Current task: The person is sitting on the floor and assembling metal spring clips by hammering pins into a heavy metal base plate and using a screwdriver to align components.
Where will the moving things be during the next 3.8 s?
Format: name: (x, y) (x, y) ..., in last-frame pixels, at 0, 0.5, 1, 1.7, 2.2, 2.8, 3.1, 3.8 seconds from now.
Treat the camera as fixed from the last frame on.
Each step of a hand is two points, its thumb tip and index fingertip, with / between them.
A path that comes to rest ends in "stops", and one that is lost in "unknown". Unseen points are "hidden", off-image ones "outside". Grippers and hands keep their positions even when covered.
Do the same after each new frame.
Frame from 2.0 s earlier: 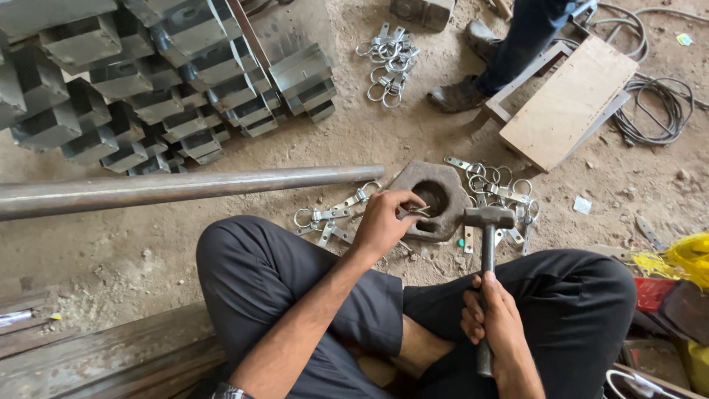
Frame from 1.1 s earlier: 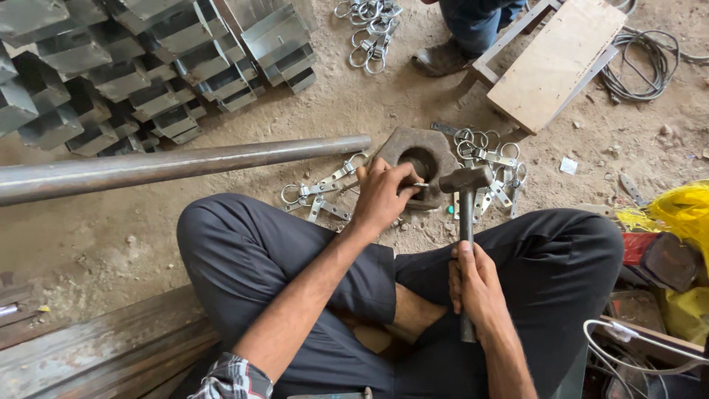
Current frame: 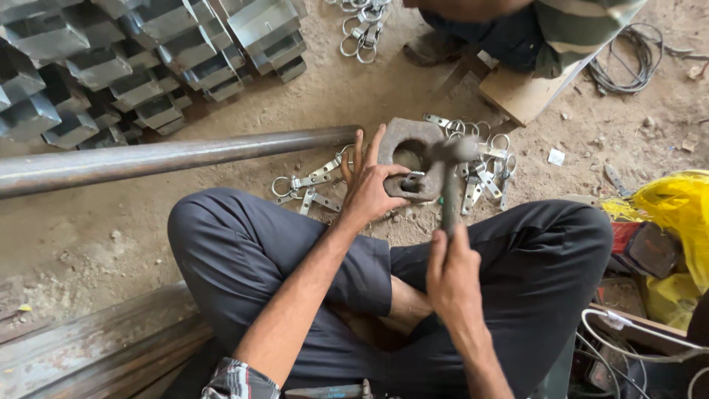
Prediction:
ball-peen hammer: (450, 197) (432, 209) (432, 209) (466, 191) (469, 208) (493, 193) (439, 209) (478, 201)
metal spring clip with flat tab: (412, 181) (406, 183) (405, 181) (411, 181) (412, 179) (412, 177) (406, 177) (406, 103)
left hand: (409, 208)/(409, 175) (410, 206)/(407, 176) (406, 201)/(406, 174) (404, 202)/(405, 171) (401, 204)/(407, 172) (403, 203)/(408, 172) (401, 201)/(407, 169) (414, 109)/(414, 99)
right hand: (433, 232)/(439, 241) (429, 233)/(432, 242) (432, 229)/(435, 235) (460, 231)/(460, 242) (445, 242)/(446, 247) (458, 233)/(459, 243) (433, 232)/(438, 246) (473, 227)/(459, 240)

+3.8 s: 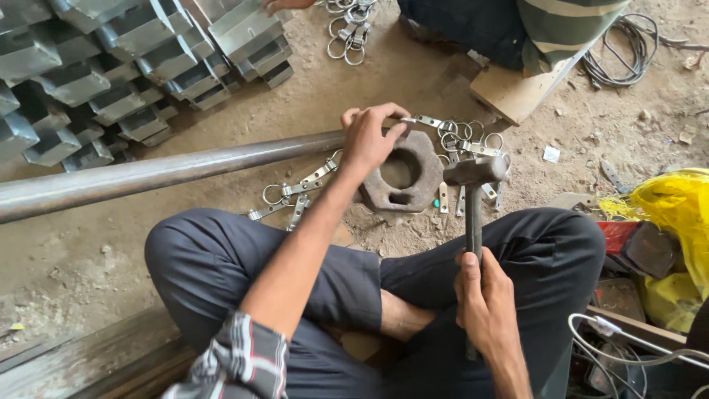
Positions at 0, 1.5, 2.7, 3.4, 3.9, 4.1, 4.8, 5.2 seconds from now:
ball-peen hammer: (473, 226) (462, 123) (462, 170) (415, 196) (410, 211) stops
metal spring clip with flat tab: (398, 122) (409, 132) (406, 134) (388, 142) (401, 205) (401, 200) (387, 191) (397, 200)
left hand: (406, 128)/(405, 118) (400, 154)/(401, 127) (413, 152)/(405, 131) (388, 149)/(398, 147) (401, 207)/(409, 210) (403, 204)/(406, 207) (386, 185)/(390, 183) (389, 190)/(393, 208)
right hand: (468, 254)/(454, 266) (457, 137)/(452, 94) (456, 198)/(468, 154) (407, 225)/(431, 184) (412, 210)/(414, 200) (418, 208)/(419, 201) (424, 205)/(427, 195) (420, 211)/(422, 201)

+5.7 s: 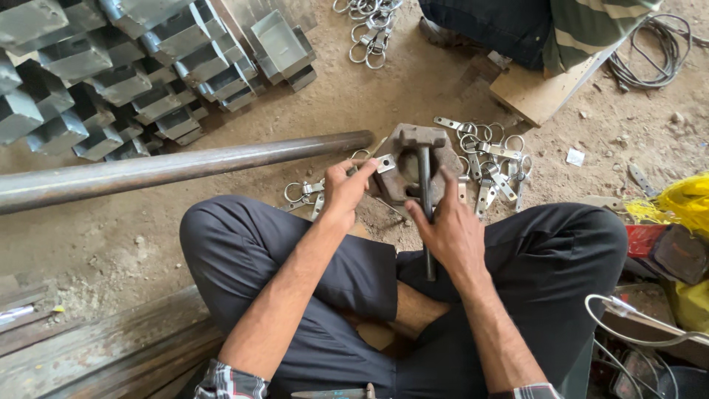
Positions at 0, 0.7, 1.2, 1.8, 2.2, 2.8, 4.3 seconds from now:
ball-peen hammer: (425, 191) (431, 186) (415, 177) (424, 173) (407, 184) (443, 212) (407, 188)
metal spring clip with flat tab: (380, 164) (377, 160) (384, 160) (382, 156) (370, 154) (369, 157) (365, 157)
left hand: (375, 162)/(373, 165) (385, 161)/(374, 174) (345, 149)/(354, 168) (358, 144)/(363, 158) (349, 148)/(355, 163) (374, 159)/(370, 163) (372, 161)/(366, 156)
right hand: (412, 207)/(448, 169) (429, 205)/(443, 168) (406, 212)/(420, 172) (421, 205)/(436, 165) (407, 214)/(413, 174) (437, 230)/(453, 195) (403, 218)/(411, 182)

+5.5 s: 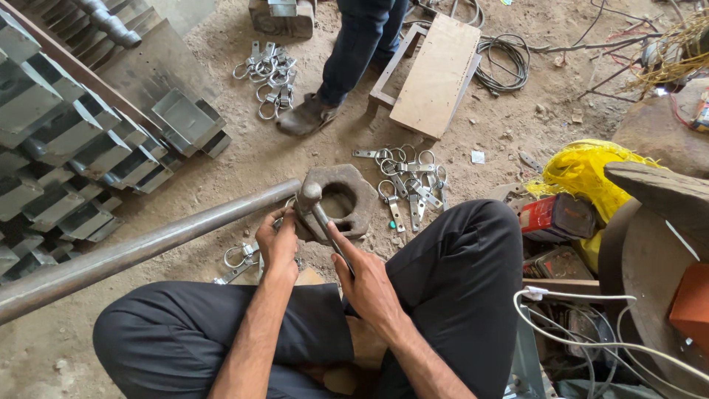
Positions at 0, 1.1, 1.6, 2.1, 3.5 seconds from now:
ball-peen hammer: (327, 228) (331, 219) (328, 229) (346, 213) (349, 238)
metal spring clip with flat tab: (286, 214) (303, 201) (293, 205) (292, 205) (310, 217)
left hand: (292, 210)/(293, 210) (279, 206)/(290, 207) (276, 206)/(288, 207) (301, 202)/(298, 202) (320, 221)/(322, 207)
right hand: (334, 259)/(333, 222) (336, 248)/(335, 211) (338, 258)/(333, 222) (353, 246)/(352, 207) (679, 262)/(693, 260)

